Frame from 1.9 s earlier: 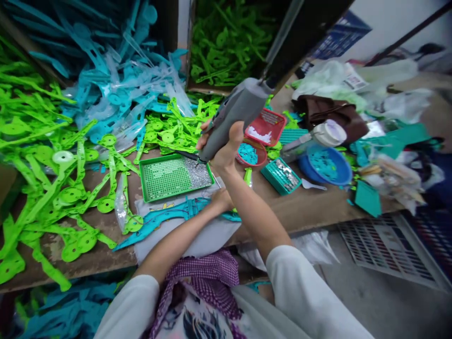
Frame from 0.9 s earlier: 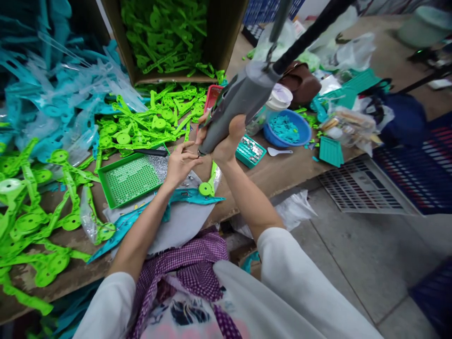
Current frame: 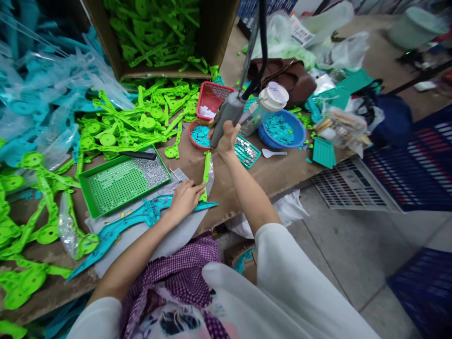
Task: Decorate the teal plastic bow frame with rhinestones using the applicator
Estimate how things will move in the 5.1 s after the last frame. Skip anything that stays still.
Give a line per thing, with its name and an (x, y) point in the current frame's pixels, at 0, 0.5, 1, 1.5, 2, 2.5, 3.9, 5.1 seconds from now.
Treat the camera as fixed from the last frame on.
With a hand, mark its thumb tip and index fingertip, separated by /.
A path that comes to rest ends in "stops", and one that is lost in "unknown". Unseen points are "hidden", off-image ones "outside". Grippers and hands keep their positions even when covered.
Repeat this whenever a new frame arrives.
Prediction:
grey electric screwdriver: (227, 117) (236, 112) (230, 118) (226, 113) (224, 118) (217, 120) (121, 131) (199, 166)
left hand: (202, 191)/(205, 183) (216, 168)/(208, 162) (209, 167)/(207, 159) (209, 158)/(203, 157) (209, 162)/(204, 161) (210, 162)/(205, 162) (191, 205)/(190, 195) (189, 199)/(182, 185)
right hand: (222, 118)/(210, 124) (228, 109)/(214, 116) (224, 120)/(210, 125) (222, 120)/(207, 127) (223, 124)/(206, 131) (220, 123)/(204, 127) (108, 137)/(106, 140) (190, 178)/(170, 165)

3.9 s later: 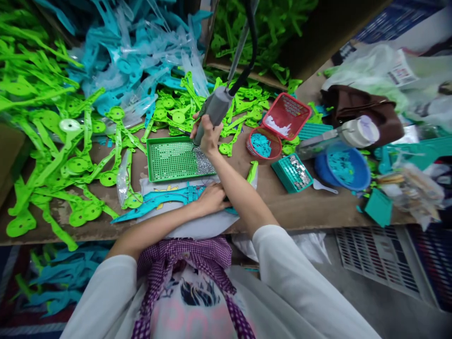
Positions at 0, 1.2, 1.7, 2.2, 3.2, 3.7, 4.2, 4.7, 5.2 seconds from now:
grey electric screwdriver: (213, 112) (315, 172) (306, 171) (322, 175) (310, 167) (334, 167) (307, 168) (308, 166) (388, 157)
left hand: (231, 202)/(232, 193) (234, 196)/(232, 181) (232, 189)/(229, 186) (236, 201)/(237, 194) (233, 203)/(235, 192) (256, 191)/(244, 183) (253, 189)/(244, 186) (252, 189)/(244, 185) (245, 205)/(249, 193)
right hand: (205, 113)/(190, 115) (312, 181)/(261, 160) (297, 185)/(259, 166) (315, 180)/(287, 166) (303, 174)/(278, 166) (321, 175)/(292, 163) (302, 174)/(279, 163) (305, 172)/(279, 167) (372, 176)/(318, 153)

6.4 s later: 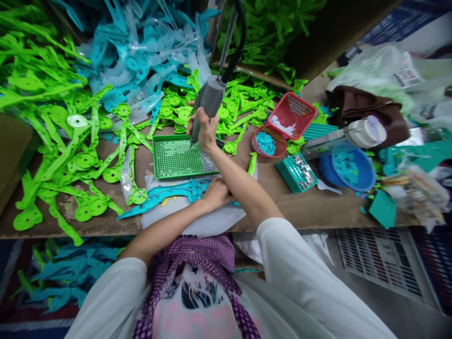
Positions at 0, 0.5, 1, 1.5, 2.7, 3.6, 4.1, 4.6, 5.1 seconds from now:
grey electric screwdriver: (207, 105) (332, 184) (329, 194) (314, 195) (68, 101) stops
teal plastic bow frame with green limbs: (194, 189) (192, 189) (193, 189) (193, 188) (203, 194) (196, 193) (198, 191) (200, 192) (193, 193)
left hand: (237, 195)/(235, 187) (239, 196)/(239, 185) (240, 195)/(240, 185) (240, 197)/(240, 186) (174, 206)/(179, 202) (201, 185)/(206, 186) (203, 183)/(201, 184) (197, 192)/(197, 193) (197, 200)/(190, 196)
right hand: (198, 104)/(184, 104) (326, 195)/(280, 173) (313, 200)/(273, 182) (294, 200)/(269, 187) (232, 188)/(229, 179) (203, 193)/(201, 194) (218, 190)/(215, 182) (224, 195)/(221, 187) (195, 197)/(189, 189)

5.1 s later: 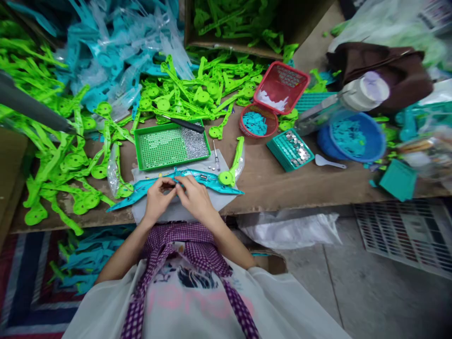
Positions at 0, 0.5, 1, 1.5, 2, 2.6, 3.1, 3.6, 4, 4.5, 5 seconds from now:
left hand: (178, 186)/(174, 184) (173, 189)/(180, 182) (181, 180)/(192, 181) (183, 187)/(184, 178) (177, 186)/(181, 182) (179, 183)/(182, 183) (180, 168)/(175, 173) (174, 185)/(180, 185) (178, 174)/(180, 175) (180, 175)/(173, 176) (183, 173)/(174, 174)
right hand: (177, 184)/(172, 177) (185, 193)/(181, 183) (185, 196)/(179, 185) (189, 192)/(186, 184) (183, 172)/(178, 170) (168, 171)/(166, 176) (168, 191)/(174, 176) (178, 167)/(179, 170) (197, 159)/(195, 161) (180, 178)/(179, 178) (185, 178)/(182, 173)

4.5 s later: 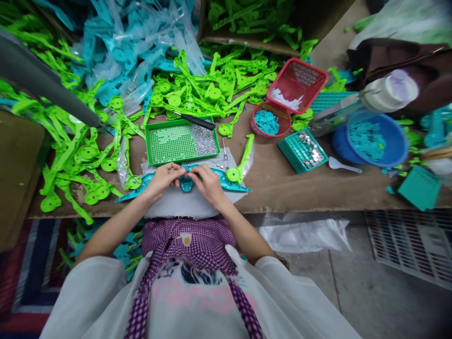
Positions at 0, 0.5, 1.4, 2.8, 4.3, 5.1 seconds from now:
left hand: (188, 171)/(181, 172) (192, 169)/(183, 170) (194, 183)/(196, 174) (196, 170)/(198, 169) (199, 184)/(202, 172) (198, 179)/(202, 170)
right hand: (189, 174)/(186, 174) (193, 174)/(190, 170) (194, 166)/(194, 167) (202, 165)/(195, 164) (207, 177)/(202, 168) (208, 176)/(205, 168)

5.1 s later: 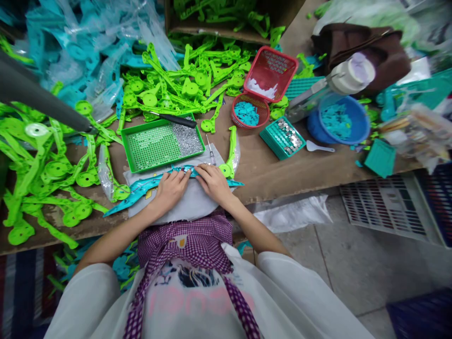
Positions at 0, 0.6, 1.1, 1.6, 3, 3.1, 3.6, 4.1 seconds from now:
right hand: (197, 177)/(192, 168) (204, 175)/(198, 168) (204, 172)/(203, 171) (207, 167)/(205, 167) (193, 177)/(189, 169) (192, 177)/(188, 169) (191, 176)/(188, 167) (285, 151)/(279, 147)

